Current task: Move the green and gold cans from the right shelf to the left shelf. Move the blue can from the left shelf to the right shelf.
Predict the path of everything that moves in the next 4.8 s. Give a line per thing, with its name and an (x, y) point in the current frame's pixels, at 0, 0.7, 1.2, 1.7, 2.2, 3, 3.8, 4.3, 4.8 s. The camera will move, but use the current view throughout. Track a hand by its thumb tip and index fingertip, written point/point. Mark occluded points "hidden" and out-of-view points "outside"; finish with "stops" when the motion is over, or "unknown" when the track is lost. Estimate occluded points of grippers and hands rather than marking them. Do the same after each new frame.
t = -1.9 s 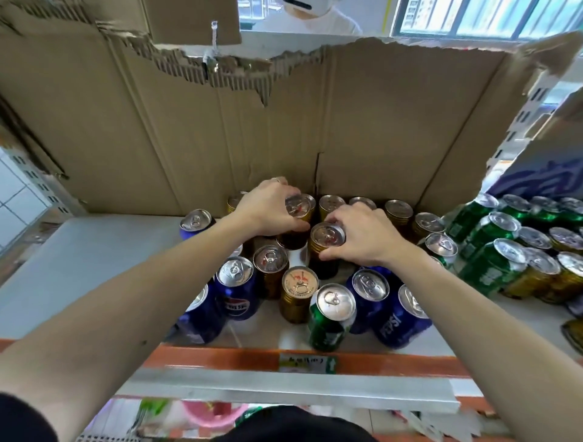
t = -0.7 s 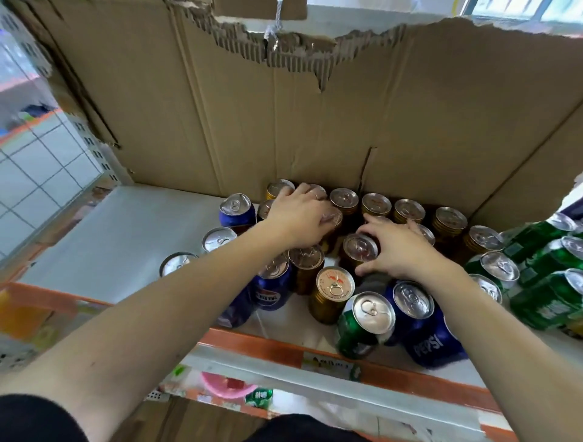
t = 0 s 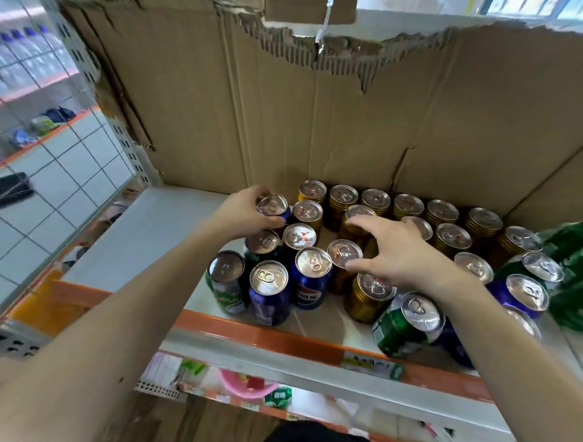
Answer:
blue Pepsi can: (273, 211) (253, 192) (255, 173) (350, 201) outside hidden outside outside outside
blue Pepsi can: (311, 276) (310, 276) (316, 272) (439, 250) outside hidden hidden outside outside
left hand: (284, 222)/(269, 195) (256, 177)/(242, 167) (250, 142)/(256, 139) (358, 154)/(362, 171) outside unknown
right hand: (342, 259)/(345, 212) (297, 282)/(313, 246) (305, 283)/(319, 247) (465, 234)/(464, 211) outside unknown

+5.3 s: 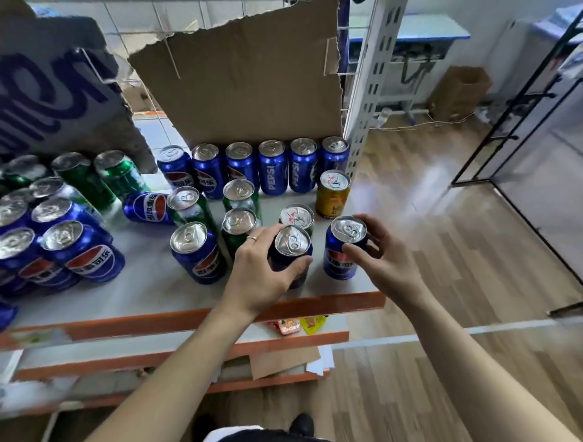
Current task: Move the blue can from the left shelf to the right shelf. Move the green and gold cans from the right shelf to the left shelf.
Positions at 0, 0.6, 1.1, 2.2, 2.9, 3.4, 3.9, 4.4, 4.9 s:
green beer can: (240, 198) (240, 198) (240, 198) (4, 264) outside outside outside outside outside
gold Red Bull can: (297, 221) (297, 221) (299, 217) (152, 220) outside outside outside outside outside
left hand: (309, 257)/(286, 229) (242, 192)/(235, 173) (232, 216)/(247, 181) outside/(12, 224) outside outside outside outside outside
right hand: (343, 249)/(350, 220) (318, 211)/(311, 178) (306, 233)/(291, 200) (120, 175)/(111, 183) outside outside outside outside outside

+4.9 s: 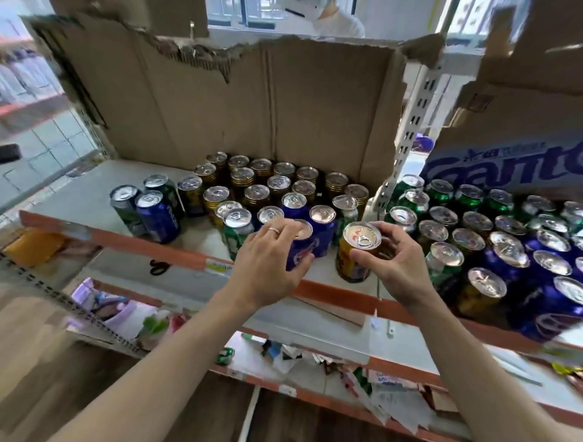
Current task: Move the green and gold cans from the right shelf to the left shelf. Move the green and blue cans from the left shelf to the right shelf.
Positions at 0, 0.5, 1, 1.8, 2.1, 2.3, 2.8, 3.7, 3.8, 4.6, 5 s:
gold Red Bull can: (358, 251) (342, 256) (342, 256) (347, 258) stops
green beer can: (129, 208) (129, 208) (129, 208) (129, 208) (129, 208) (129, 208) (126, 206) (126, 206) (120, 201) (269, 231) (450, 347)
blue Pepsi can: (158, 216) (158, 216) (158, 216) (158, 216) (158, 216) (158, 216) (157, 214) (172, 216) (173, 213) (348, 278) outside
left hand: (309, 255)/(299, 228) (298, 267)/(289, 244) (291, 256)/(281, 234) (153, 223)/(146, 203) (112, 217)/(103, 195) (113, 213)/(103, 184) (117, 210)/(119, 182) (127, 215)/(124, 186) (122, 203)/(123, 181) (274, 205)/(291, 218) (474, 339)/(463, 315)
right hand: (350, 256)/(366, 227) (336, 265)/(348, 239) (335, 246)/(350, 209) (176, 217)/(186, 189) (143, 215)/(154, 189) (139, 219)/(151, 191) (142, 221)/(148, 192) (147, 221)/(173, 196) (145, 215)/(173, 193) (347, 267)/(359, 253) outside

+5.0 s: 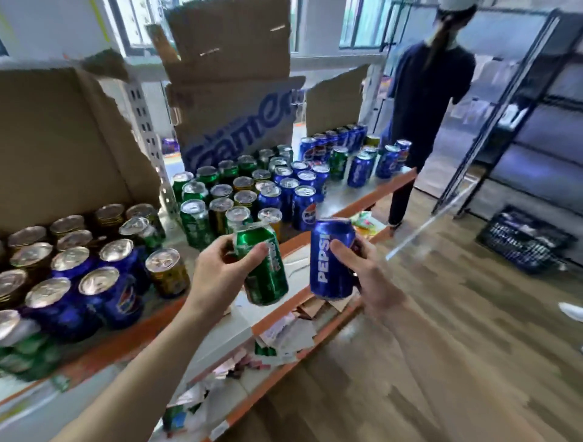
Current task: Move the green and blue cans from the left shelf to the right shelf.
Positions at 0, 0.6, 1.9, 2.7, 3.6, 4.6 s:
green beer can: (261, 263) (339, 222) (327, 187) (345, 186) stops
blue Pepsi can: (332, 258) (387, 225) (360, 170) (389, 125) (365, 135) (366, 142)
left hand: (266, 247)/(256, 240) (359, 213)/(332, 192) (345, 180)/(320, 173) (362, 152)/(338, 151) (358, 141)/(345, 142) (370, 130)/(355, 131)
right hand: (329, 247)/(324, 239) (386, 215)/(387, 206) (362, 168)/(356, 161) (391, 123)/(385, 116) (362, 136)/(364, 126) (377, 131)/(373, 123)

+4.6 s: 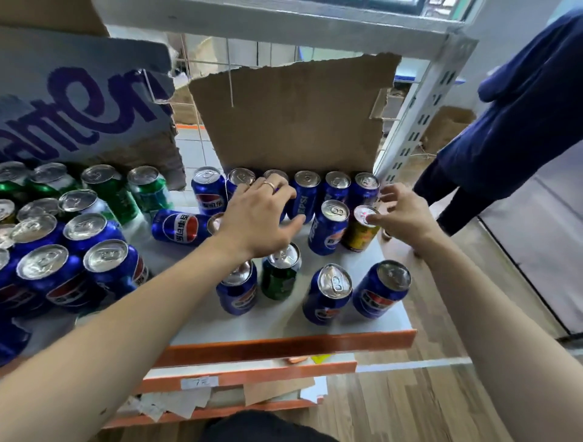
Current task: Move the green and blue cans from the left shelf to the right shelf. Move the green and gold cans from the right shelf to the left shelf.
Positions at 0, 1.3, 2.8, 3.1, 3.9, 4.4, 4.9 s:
green beer can: (281, 271) (281, 270) outside outside outside outside outside
gold Red Bull can: (362, 228) (394, 202) outside outside outside outside outside
left hand: (302, 217)/(289, 200) (293, 282)/(286, 234) outside outside outside outside outside
right hand: (367, 216)/(380, 193) (388, 202)/(401, 176) outside outside outside outside outside

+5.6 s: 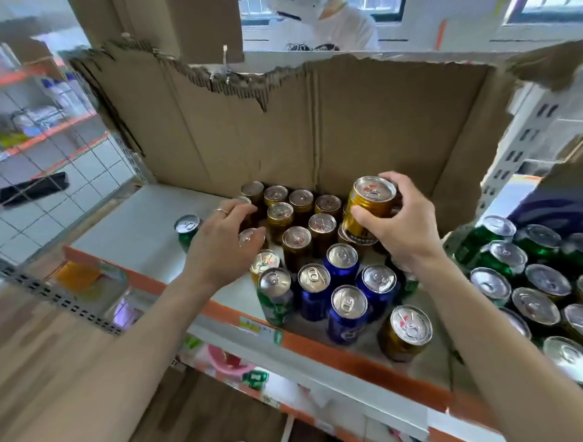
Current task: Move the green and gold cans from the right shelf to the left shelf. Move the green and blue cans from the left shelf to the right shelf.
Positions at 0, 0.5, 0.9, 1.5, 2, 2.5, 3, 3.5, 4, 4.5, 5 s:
gold Red Bull can: (368, 211) (383, 228) (390, 237) (381, 253) (382, 255) (382, 255) (382, 255) (382, 255) (382, 255) (382, 255) hidden
green beer can: (275, 295) (275, 295) (275, 295) (275, 295) (275, 295) (276, 295) (255, 258) (314, 316) outside outside outside
blue Pepsi can: (313, 291) (313, 291) (313, 291) (313, 291) (313, 291) (310, 291) (304, 264) (424, 419) hidden hidden hidden
left hand: (262, 230)/(254, 211) (292, 217)/(293, 196) (309, 221)/(312, 200) (309, 222)/(309, 202) (305, 228)/(307, 208) (272, 306)/(281, 259) (241, 264)/(257, 232) (310, 291)/(332, 283) outside unknown
right hand: (352, 210)/(377, 176) (367, 224)/(401, 207) (372, 239)/(398, 222) (359, 262)/(389, 248) (353, 233)/(369, 215) (302, 306)/(313, 256) (290, 270)/(327, 236) (409, 399)/(510, 381) unknown

